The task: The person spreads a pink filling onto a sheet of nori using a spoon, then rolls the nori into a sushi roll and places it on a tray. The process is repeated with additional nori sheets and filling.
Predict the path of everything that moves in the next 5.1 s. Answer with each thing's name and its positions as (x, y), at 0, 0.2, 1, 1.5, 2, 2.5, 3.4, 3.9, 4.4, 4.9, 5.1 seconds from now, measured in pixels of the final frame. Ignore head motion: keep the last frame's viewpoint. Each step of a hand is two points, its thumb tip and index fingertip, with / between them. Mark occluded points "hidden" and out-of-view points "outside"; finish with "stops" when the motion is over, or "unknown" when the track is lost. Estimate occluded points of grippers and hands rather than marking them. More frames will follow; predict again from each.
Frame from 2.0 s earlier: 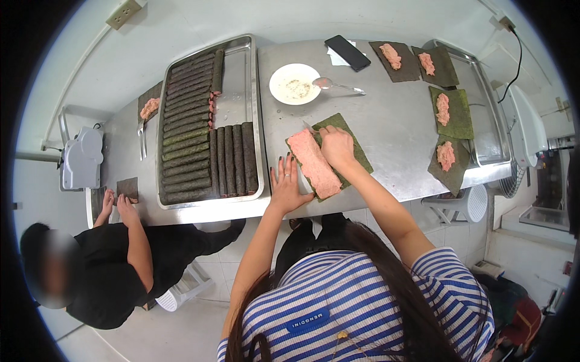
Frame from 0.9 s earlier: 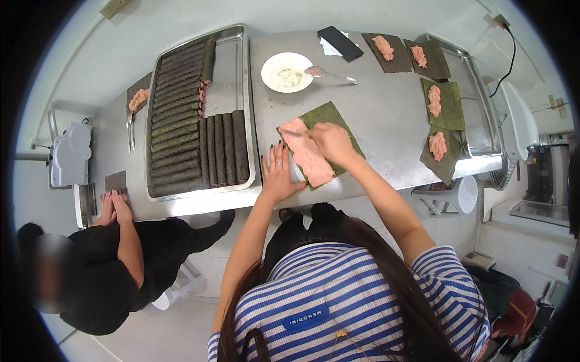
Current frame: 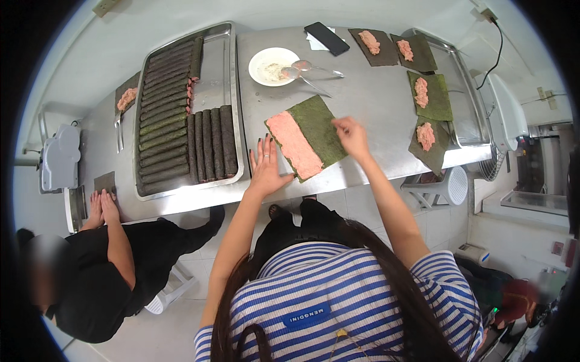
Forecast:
green nori sheet with pink filling: (308, 138) (308, 138) (309, 135) (309, 134) (314, 134) (317, 130) (317, 147) (314, 151) stops
left hand: (290, 178)/(270, 140) (283, 158)/(267, 134) (266, 129)/(261, 127) (278, 148)/(276, 141) (291, 136)/(280, 124) (292, 135)/(287, 119) (288, 159)/(297, 148) (288, 167)/(294, 155) (287, 166)/(294, 154) (281, 163)/(287, 153) (282, 162)/(288, 152)
right hand: (337, 129)/(332, 124) (323, 178)/(317, 172) (305, 181)/(305, 176) (313, 174)/(316, 173) (322, 169)/(326, 167) (308, 166)/(307, 151) (322, 173)/(318, 157) (320, 174)/(317, 165) (334, 179)/(333, 169) stops

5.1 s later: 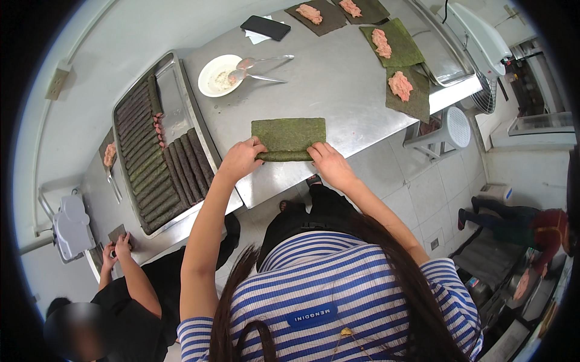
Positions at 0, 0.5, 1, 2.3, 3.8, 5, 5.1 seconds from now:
left hand: (260, 162)/(263, 151) (259, 157)/(260, 144) (269, 157)/(273, 145) (265, 150)/(267, 139) (267, 148)/(269, 136) (258, 155)/(260, 142) (259, 155)/(261, 141)
right hand: (320, 162)/(313, 150) (304, 161)/(296, 147) (306, 155)/(300, 143) (322, 144)/(318, 135) (326, 141)/(327, 137) (313, 144)/(308, 135) (308, 145)/(302, 136)

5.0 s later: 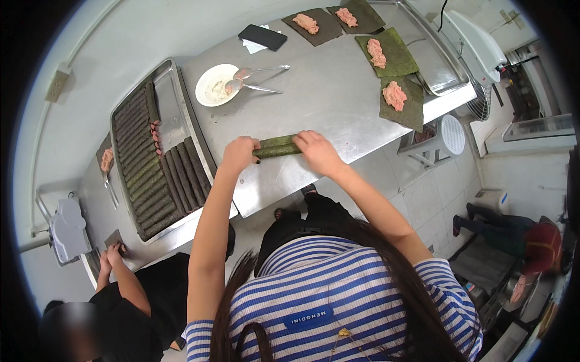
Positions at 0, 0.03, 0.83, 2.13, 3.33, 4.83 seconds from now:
green nori sheet with pink filling: (281, 146) (281, 146) (283, 140) (256, 141) stops
left hand: (254, 161)/(256, 148) (254, 161)/(256, 147) (256, 153)/(259, 142) (262, 167)/(253, 147) (269, 166)/(258, 146) (269, 165)/(258, 146)
right hand: (307, 151)/(302, 142) (303, 152)/(297, 143) (307, 144)/(303, 136) (244, 122)/(241, 108) (229, 101)/(222, 92) (290, 136)/(270, 129)

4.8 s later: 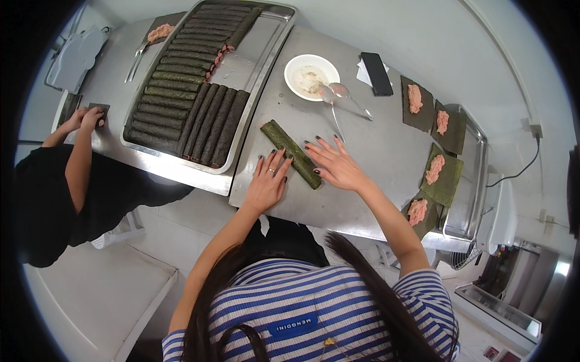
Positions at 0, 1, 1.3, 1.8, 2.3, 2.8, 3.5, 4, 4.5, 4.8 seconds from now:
metal spoon: (333, 112) (333, 112) (333, 112) (333, 112) (333, 112) (333, 112) (361, 194) (347, 181) (335, 169) (327, 162)
left hand: (283, 180)/(290, 158) (273, 160)/(284, 142) (269, 159)/(278, 150) (270, 163)/(279, 153) (268, 160)/(272, 151) (264, 160)/(272, 151) (305, 175)/(315, 163) (310, 174)/(318, 163) (312, 175)/(320, 164) (315, 177)/(322, 165)
right hand: (321, 174)/(311, 154) (295, 168)/(299, 151) (301, 175)/(298, 158) (296, 174)/(293, 161) (317, 175)/(318, 165) (335, 143)/(342, 126) (361, 198)/(361, 196) (344, 177)/(346, 176) (351, 185)/(352, 183) (340, 182)/(341, 179)

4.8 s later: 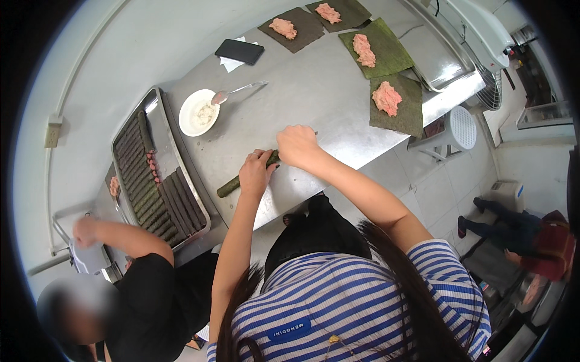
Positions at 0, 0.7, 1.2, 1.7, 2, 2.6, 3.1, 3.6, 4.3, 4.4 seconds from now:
green nori sheet with pink filling: (249, 174) (241, 181) (242, 183) (242, 181) (238, 184) (240, 182) (238, 188) (239, 209) (255, 232) (252, 231)
metal spoon: (252, 155) (218, 163) (208, 191) (201, 183) (207, 158) (229, 117) stops
left hand: (276, 165)/(271, 152) (270, 172)/(261, 159) (270, 171)/(260, 161) (268, 172)/(260, 161) (263, 177)/(253, 163) (237, 194)/(231, 184) (238, 199)/(232, 191) (240, 222)/(232, 219) (267, 242)/(261, 233) (262, 243)/(256, 234)
right hand: (287, 153)/(288, 149) (228, 143)/(225, 150) (209, 182)/(210, 179) (198, 172)/(200, 169) (218, 144)/(215, 146) (246, 150)/(237, 145) (271, 167)/(265, 164) (267, 188)/(257, 188) (275, 216)/(266, 214) (274, 216)/(265, 214)

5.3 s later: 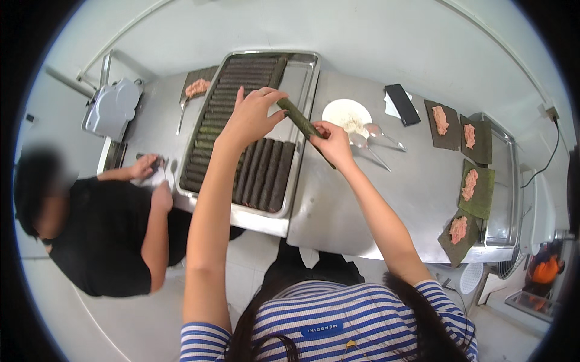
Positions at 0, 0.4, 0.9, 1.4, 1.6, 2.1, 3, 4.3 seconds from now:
green nori sheet with pink filling: (306, 129) (297, 78) (292, 81) (294, 83) (295, 82) (292, 82) stops
dark nori sheet with pink filling mound: (459, 235) (459, 235) (459, 235) (459, 235) (459, 235) (459, 235) (459, 235) (442, 251)
left hand: (280, 117)/(284, 100) (241, 162)/(245, 146) (241, 171)/(244, 152) (243, 178)/(246, 159) (243, 180)/(246, 163) (245, 182)/(249, 164) (334, 215)/(349, 204) (414, 215)/(427, 232)
right hand: (310, 138)/(312, 128) (298, 82)/(303, 80) (294, 83)/(299, 83) (297, 81)/(304, 75) (299, 77)/(305, 71) (299, 79)/(302, 75) (421, 186)/(429, 176) (432, 280)/(435, 269)

